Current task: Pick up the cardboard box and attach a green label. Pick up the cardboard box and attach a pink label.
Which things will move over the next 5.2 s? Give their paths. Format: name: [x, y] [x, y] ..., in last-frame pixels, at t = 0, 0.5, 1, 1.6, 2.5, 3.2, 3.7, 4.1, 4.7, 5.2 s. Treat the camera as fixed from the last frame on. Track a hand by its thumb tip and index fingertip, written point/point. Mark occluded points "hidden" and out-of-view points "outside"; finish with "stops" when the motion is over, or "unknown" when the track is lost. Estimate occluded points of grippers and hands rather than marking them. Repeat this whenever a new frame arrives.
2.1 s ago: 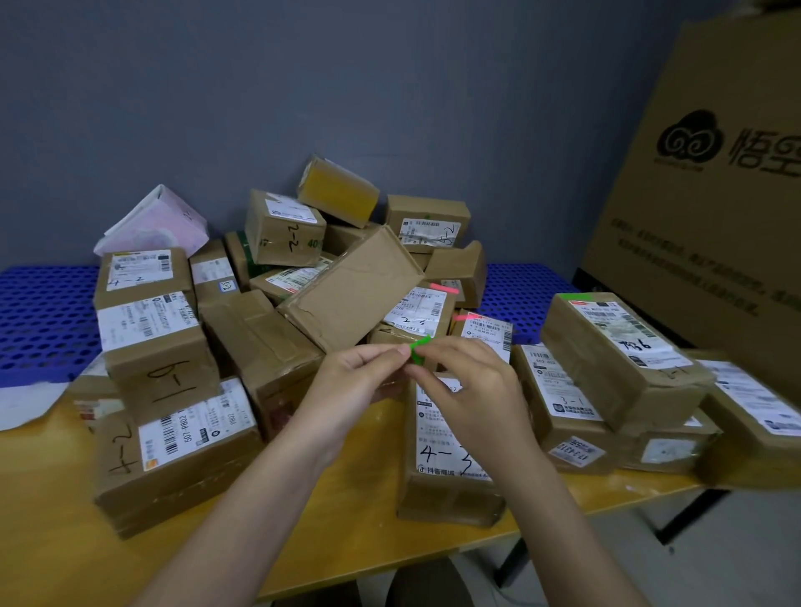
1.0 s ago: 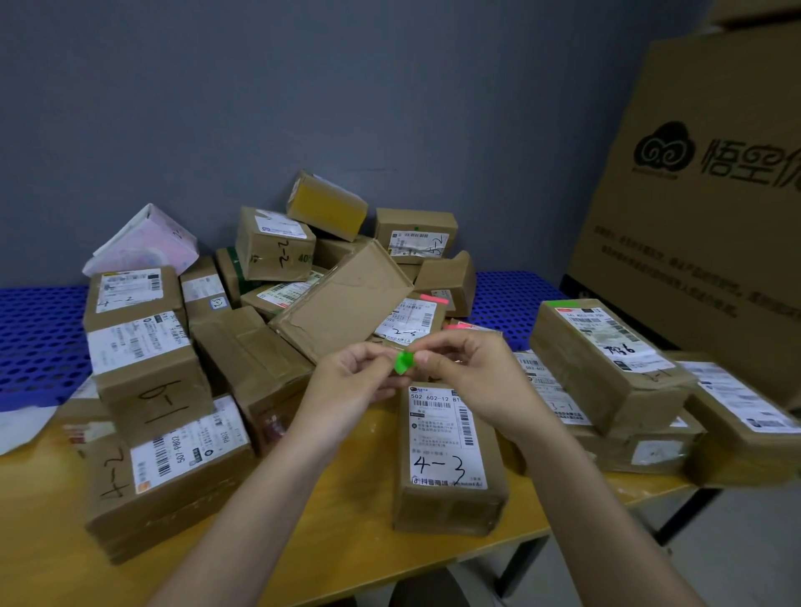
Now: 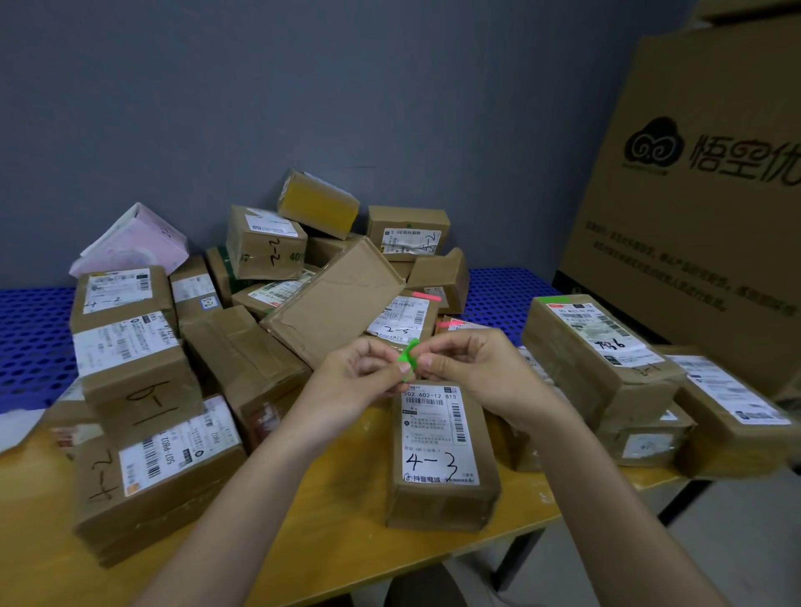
green sticky label pad: [408, 355] [417, 373] [421, 379] [422, 375] [336, 455] stops
cardboard box with 15H label: [334, 300] [334, 300] [334, 300] [334, 300] [333, 303] [379, 227] [377, 193] [349, 275] [318, 258] [275, 264]
cardboard box marked 2-5 with pink tab: [402, 324] [402, 324] [402, 324] [402, 324] [402, 324] [402, 324] [402, 324] [402, 324] [402, 324] [388, 343]
left hand: [409, 367]/[405, 362] [411, 374]/[414, 379] [416, 379]/[419, 386] [416, 383]/[419, 387] [300, 303]/[291, 290] [378, 304]/[356, 196] [315, 204]/[334, 211] [324, 230]/[307, 193] [287, 214]/[242, 179] [239, 209]/[229, 203]
right hand: [420, 362]/[409, 352] [489, 391]/[491, 396] [477, 404]/[462, 392] [496, 389]/[468, 376] [333, 252]/[409, 241] [428, 197]/[438, 210] [419, 212]/[426, 212] [375, 246]/[415, 131] [346, 237]/[349, 229] [348, 330]/[383, 296]

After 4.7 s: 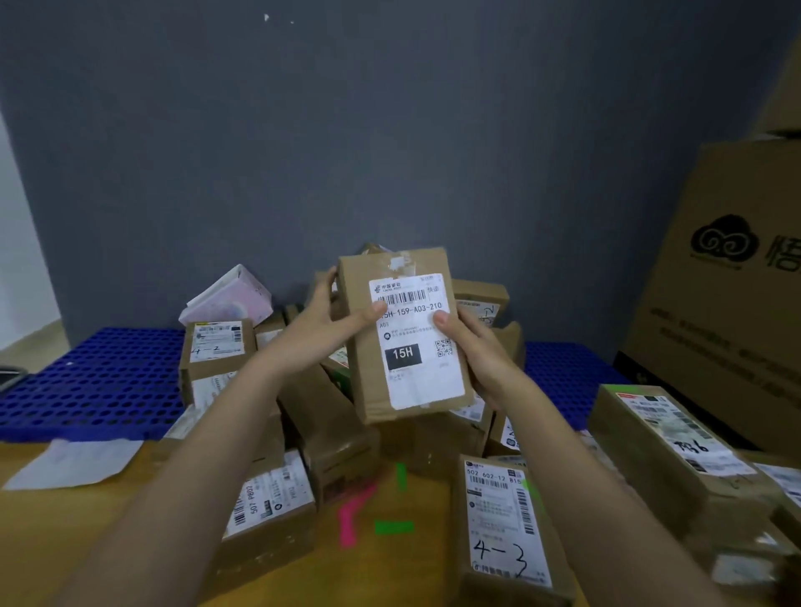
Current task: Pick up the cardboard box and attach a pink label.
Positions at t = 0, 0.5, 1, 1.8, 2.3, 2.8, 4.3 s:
cardboard box with 15H label: [403, 334] [363, 334] [361, 335] [429, 373] [429, 384] [427, 377] [427, 377]
cardboard box marked 2-5 with pink tab: [453, 432] [453, 416] [475, 345] [468, 329] stops
pink sticky label pad: [347, 527] [347, 527] [347, 527] [347, 527] [347, 527] [367, 497] [420, 431]
left hand: [391, 300]/[348, 263] [343, 288]/[331, 279] [341, 291]/[323, 284] [409, 332]/[399, 334] [401, 377]/[400, 365] [356, 518]/[364, 512] [404, 428]/[411, 425]
right hand: [431, 319]/[429, 308] [418, 399]/[448, 367] [456, 325]/[475, 306] [458, 355]/[454, 357] [458, 388]/[459, 361] [394, 472]/[389, 471] [424, 431]/[418, 420]

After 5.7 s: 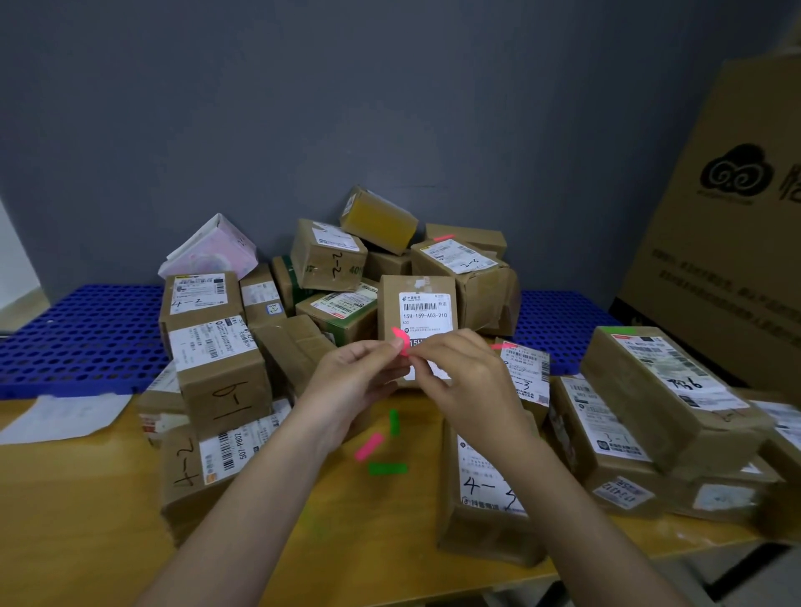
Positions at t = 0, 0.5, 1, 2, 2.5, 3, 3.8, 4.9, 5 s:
cardboard box with 15H label: [418, 323] [418, 323] [418, 323] [418, 323] [418, 323] [418, 323] [420, 333] [427, 349] [428, 346]
pink sticky label pad: [402, 342] [405, 353] [400, 349] [400, 360] [396, 369] [374, 468] stops
pink sticky label: hidden hidden hidden hidden hidden [435, 318] [401, 288] [412, 297] [411, 293]
left hand: [402, 339]/[409, 348] [403, 350]/[414, 357] [396, 339]/[397, 329] [403, 354]/[414, 354] [403, 379]/[409, 364] [390, 385]/[394, 385] [416, 306]/[400, 282] [400, 286]/[405, 288] [398, 283]/[403, 286]
right hand: [416, 355]/[412, 349] [417, 338]/[410, 315] [418, 365]/[403, 344] [402, 377]/[400, 371] [406, 362]/[401, 366] [447, 314]/[449, 313] [399, 281]/[406, 276] [432, 297]/[454, 328] [428, 294]/[430, 315]

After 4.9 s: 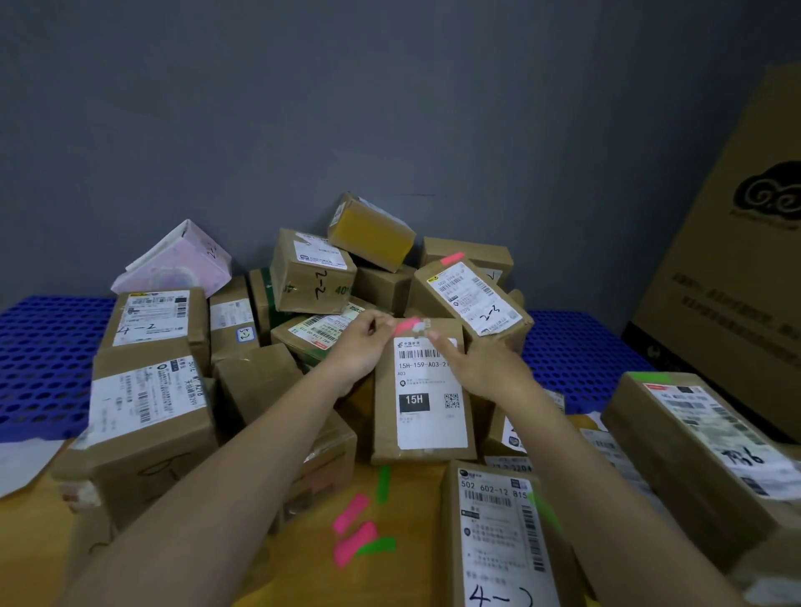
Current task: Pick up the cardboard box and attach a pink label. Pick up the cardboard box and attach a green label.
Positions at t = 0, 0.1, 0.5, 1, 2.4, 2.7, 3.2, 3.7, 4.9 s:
cardboard box with 15H label: [423, 390] [425, 389] [410, 381] [427, 372] [420, 385] stops
cardboard box marked 2-5 with pink tab: [471, 305] [471, 305] [471, 305] [471, 305] [497, 323] [486, 339] stops
pink sticky label: [407, 327] [406, 322] [405, 312] [404, 310] hidden hidden [404, 327] stops
cardboard box marked 6-3: [517, 327] [517, 327] [517, 327] [517, 327] [526, 293] [542, 215] [468, 246] [423, 329] [472, 476]
left hand: [392, 315]/[398, 317] [391, 312]/[396, 315] [404, 302]/[390, 304] [387, 302]/[393, 301] [487, 289]/[473, 266] [495, 218]/[475, 231] [416, 214]/[439, 231] [340, 267]/[371, 290] [372, 467]/[371, 443]
right hand: [430, 331]/[455, 364] [426, 328]/[428, 348] [427, 329]/[430, 324] [431, 316]/[434, 313] [518, 288]/[557, 297] [517, 258]/[601, 202] [503, 283]/[549, 225] [473, 340]/[484, 320] [519, 492]/[536, 427]

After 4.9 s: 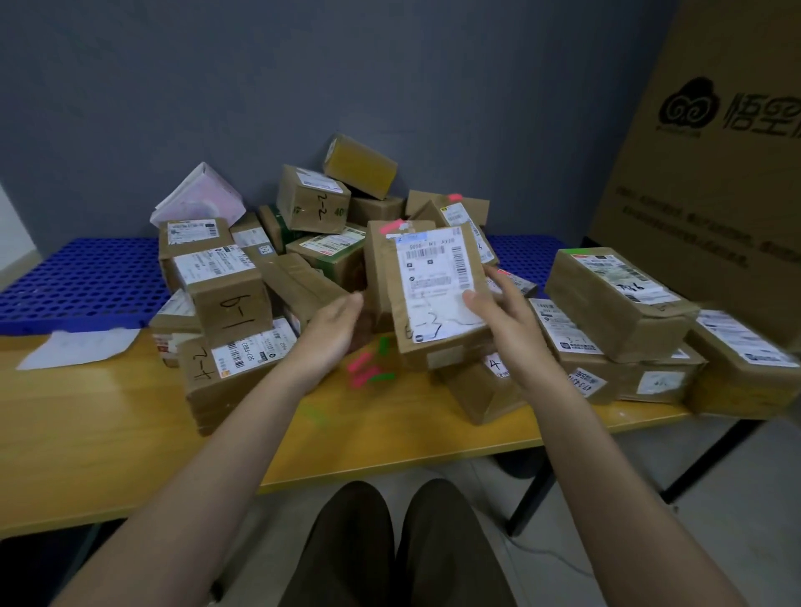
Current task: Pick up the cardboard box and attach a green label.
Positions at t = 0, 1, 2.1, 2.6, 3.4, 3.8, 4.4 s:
green sticky label pad: [382, 377] [374, 349] [379, 303] [378, 272] [370, 262] [374, 273] [372, 292]
cardboard box marked 6-3: [438, 294] [444, 307] [388, 380] stops
left hand: [373, 292]/[372, 294] [372, 353]/[368, 337] [379, 296]/[386, 285] [364, 269]/[364, 259] [373, 272]/[379, 270] [370, 283]/[377, 276] [370, 294]/[380, 288]
right hand: [466, 292]/[480, 263] [474, 292]/[485, 269] [390, 291]/[390, 271] [380, 278]/[381, 271] [381, 282]/[377, 278] [381, 290]/[379, 285] [381, 304]/[378, 300]

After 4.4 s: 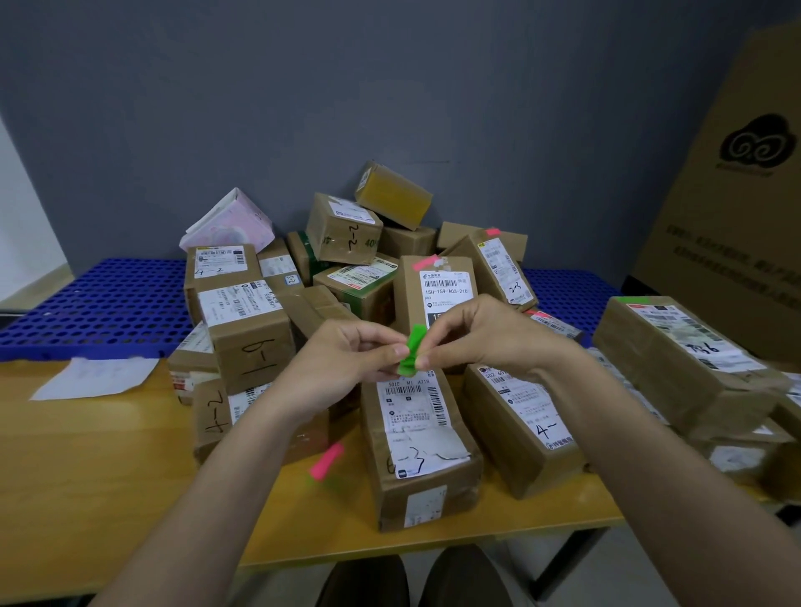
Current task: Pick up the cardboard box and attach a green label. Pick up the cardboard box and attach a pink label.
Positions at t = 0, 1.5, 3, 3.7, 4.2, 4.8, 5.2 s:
green sticky label pad: [412, 352] [340, 369] [382, 404] [368, 438] stops
cardboard box marked 6-3: [421, 442] [421, 442] [453, 443] [456, 446] [445, 432] stops
cardboard box marked 6-1: [248, 333] [248, 333] [248, 333] [248, 333] [247, 329] [333, 266] [349, 296]
left hand: [408, 350]/[420, 345] [346, 372]/[348, 378] [382, 405]/[382, 407] [349, 369]/[359, 364] [227, 290]/[226, 306] [279, 249]/[259, 248] [294, 293]/[282, 257]
right hand: [419, 363]/[416, 357] [380, 407]/[383, 409] [439, 485]/[426, 416] [408, 401]/[410, 382] [268, 290]/[260, 303] [374, 280]/[383, 235] [387, 323]/[404, 258]

